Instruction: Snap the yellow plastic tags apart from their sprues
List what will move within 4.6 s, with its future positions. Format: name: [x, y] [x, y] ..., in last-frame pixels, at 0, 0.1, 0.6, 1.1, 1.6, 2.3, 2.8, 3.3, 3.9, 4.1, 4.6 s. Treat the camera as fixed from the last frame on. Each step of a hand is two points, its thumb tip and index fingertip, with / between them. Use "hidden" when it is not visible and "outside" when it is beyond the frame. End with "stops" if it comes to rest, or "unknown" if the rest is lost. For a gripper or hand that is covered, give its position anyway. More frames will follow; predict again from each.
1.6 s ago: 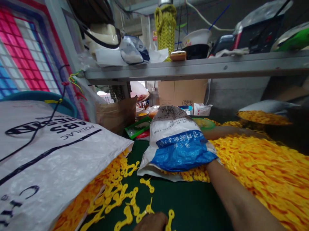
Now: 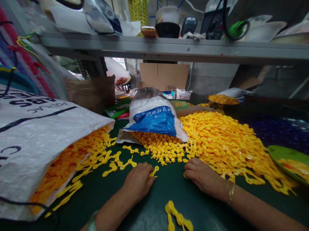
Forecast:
yellow plastic link with pin: [153, 173] [154, 173] [158, 171] [151, 173] [155, 169] [146, 168] stops
yellow plastic link with pin: hidden hidden [189, 171] [178, 179] [180, 172] [187, 178] [184, 178] [184, 179] [182, 179] [182, 179] [181, 186]
small yellow plastic cap: hidden hidden hidden hidden hidden [165, 165] [175, 172] [174, 171] [173, 172] [173, 173] [175, 174]
left hand: [153, 178]/[152, 177] [152, 179]/[152, 177] [156, 176]/[160, 176] [154, 180]/[152, 177] [151, 176]/[152, 177] [167, 168]/[167, 166] [177, 174]/[175, 170] [176, 174]/[175, 170] [176, 175]/[174, 169] [176, 177]/[174, 171] [177, 177]/[177, 177]
right hand: [188, 175]/[188, 180] [189, 177]/[188, 182] [190, 168]/[187, 169] [181, 184]/[177, 179] [182, 174]/[179, 172] [184, 168]/[180, 167] [181, 175]/[176, 169] [180, 176]/[175, 168] [179, 176]/[173, 169] [179, 176]/[173, 170] [178, 177]/[170, 177]

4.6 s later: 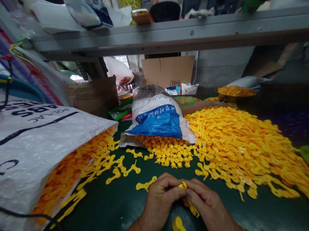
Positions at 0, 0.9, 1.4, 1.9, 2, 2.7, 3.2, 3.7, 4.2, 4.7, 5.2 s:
yellow plastic link with pin: [146, 185] [146, 185] [146, 185] [146, 185] [146, 185] [146, 185] [152, 181] [160, 183] [185, 200] [179, 203] [176, 202]
yellow plastic link with pin: [190, 201] [185, 189] [190, 204] [190, 190] [191, 192] [189, 196] [193, 193] [186, 187] [192, 193] [191, 195] [189, 196]
small yellow plastic cap: [182, 186] [182, 184] [185, 190] [184, 186] [184, 188] [187, 194] [188, 191] [183, 186] [187, 183] [186, 183] [184, 184]
left hand: [184, 190]/[184, 190] [185, 189]/[181, 186] [184, 196]/[190, 194] [183, 187]/[186, 185] [183, 188]/[186, 186] [184, 192]/[185, 195] [162, 183]/[164, 182] [161, 185]/[165, 177] [184, 187]/[190, 181] [183, 190]/[189, 182] [181, 187]/[186, 186]
right hand: [185, 191]/[176, 189] [189, 191]/[181, 181] [187, 194]/[179, 187] [190, 193]/[184, 184] [188, 194]/[184, 182] [186, 199]/[186, 204] [188, 198]/[185, 193] [186, 189]/[181, 182] [190, 189]/[185, 183] [189, 189]/[183, 183] [186, 189]/[180, 184]

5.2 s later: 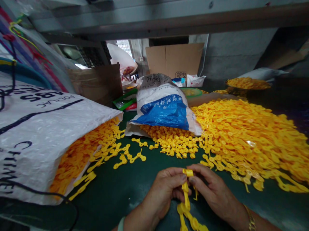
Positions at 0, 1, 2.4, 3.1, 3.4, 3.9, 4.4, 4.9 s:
yellow plastic link with pin: [185, 188] [192, 174] [192, 178] [185, 178] [187, 182] [184, 181] [186, 178] [189, 175]
yellow plastic link with pin: [194, 184] [206, 179] [204, 183] [196, 188] [200, 187] [201, 187] [204, 186] [205, 183]
small yellow plastic cap: [190, 173] [201, 168] [196, 165] [189, 174] [194, 170] [195, 171] [198, 171] [198, 166]
left hand: [187, 175]/[192, 175] [187, 177]/[181, 167] [182, 172]/[188, 174] [187, 185]/[186, 178] [185, 190]/[189, 180] [182, 189]/[186, 178] [184, 190]/[186, 169] [189, 190]/[190, 175]
right hand: [191, 177]/[186, 173] [202, 170]/[196, 165] [196, 167]/[193, 165] [190, 178]/[185, 170] [195, 172]/[187, 163] [195, 174]/[189, 167] [196, 174]/[189, 165] [196, 167]/[190, 161]

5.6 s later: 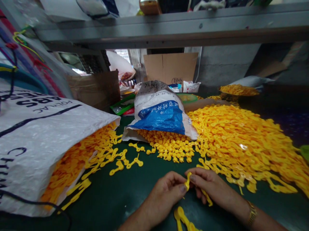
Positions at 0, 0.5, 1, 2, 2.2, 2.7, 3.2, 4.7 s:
yellow plastic link with pin: [187, 183] [182, 189] [181, 195] [163, 209] stops
yellow plastic link with pin: [204, 192] [194, 184] [187, 182] [155, 230] [155, 230] [155, 230] [155, 230] hidden
small yellow plastic cap: [193, 171] [192, 173] [186, 179] hidden hidden hidden hidden hidden
yellow plastic link with pin: hidden hidden hidden [198, 169] [193, 175] [202, 190] [198, 187] [204, 183]
left hand: [188, 187]/[187, 185] [185, 182]/[185, 171] [186, 183]/[191, 175] [178, 179]/[183, 177] [191, 179]/[192, 171] [190, 179]/[193, 174] [195, 192]/[195, 186] [177, 166]/[178, 162]
right hand: [188, 175]/[183, 177] [193, 176]/[186, 167] [190, 184]/[181, 176] [201, 170]/[199, 173] [198, 174]/[194, 177] [201, 171]/[196, 171] [199, 187]/[201, 191] [200, 173]/[196, 174]

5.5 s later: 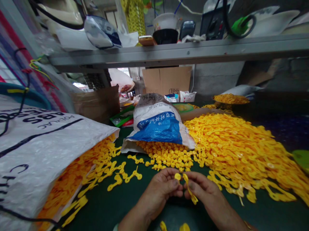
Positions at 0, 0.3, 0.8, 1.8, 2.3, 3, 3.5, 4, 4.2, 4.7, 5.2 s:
yellow plastic link with pin: [190, 189] [189, 189] [189, 189] [189, 189] [189, 189] [189, 190] [188, 198] [189, 194] stops
small yellow plastic cap: [178, 176] [179, 179] [179, 179] [180, 179] [180, 179] [180, 179] [181, 182] [180, 179] [179, 178] [181, 180] [182, 181]
left hand: [179, 182]/[179, 175] [182, 184]/[181, 178] [180, 183]/[180, 176] [180, 180]/[180, 177] [180, 181]/[181, 178] [181, 182]/[181, 177] [183, 184]/[185, 182] [181, 180]/[180, 174] [181, 180]/[180, 174] [182, 182]/[182, 176] [184, 184]/[185, 180]
right hand: [188, 182]/[183, 176] [188, 182]/[182, 176] [188, 181]/[182, 176] [187, 181]/[181, 175] [187, 182]/[180, 174] [187, 184]/[180, 176] [186, 194]/[177, 185] [187, 184]/[179, 179] [189, 185]/[181, 177] [189, 185]/[181, 178] [187, 185]/[179, 182]

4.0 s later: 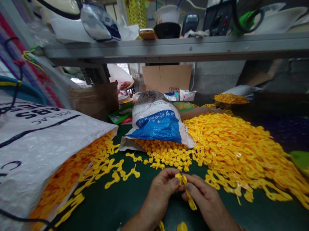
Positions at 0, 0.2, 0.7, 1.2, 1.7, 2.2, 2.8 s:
yellow plastic link with pin: [188, 193] [190, 192] [190, 191] [189, 193] [183, 186] [191, 198] [178, 207]
small yellow plastic cap: [179, 177] [178, 177] [180, 178] [181, 180] [181, 183] [182, 185] [168, 193]
yellow plastic link with pin: [132, 171] [132, 171] [132, 171] [132, 171] [132, 171] [135, 179] [135, 184]
left hand: [180, 179]/[179, 173] [180, 179]/[179, 173] [181, 181]/[181, 175] [183, 182]/[184, 178] [183, 183]/[185, 181] [136, 182]/[141, 176] [134, 186]/[140, 183]
right hand: [186, 183]/[178, 177] [188, 183]/[180, 176] [188, 183]/[180, 177] [186, 184]/[178, 180] [185, 191]/[177, 180] [183, 186]/[179, 184] [170, 193]/[165, 190]

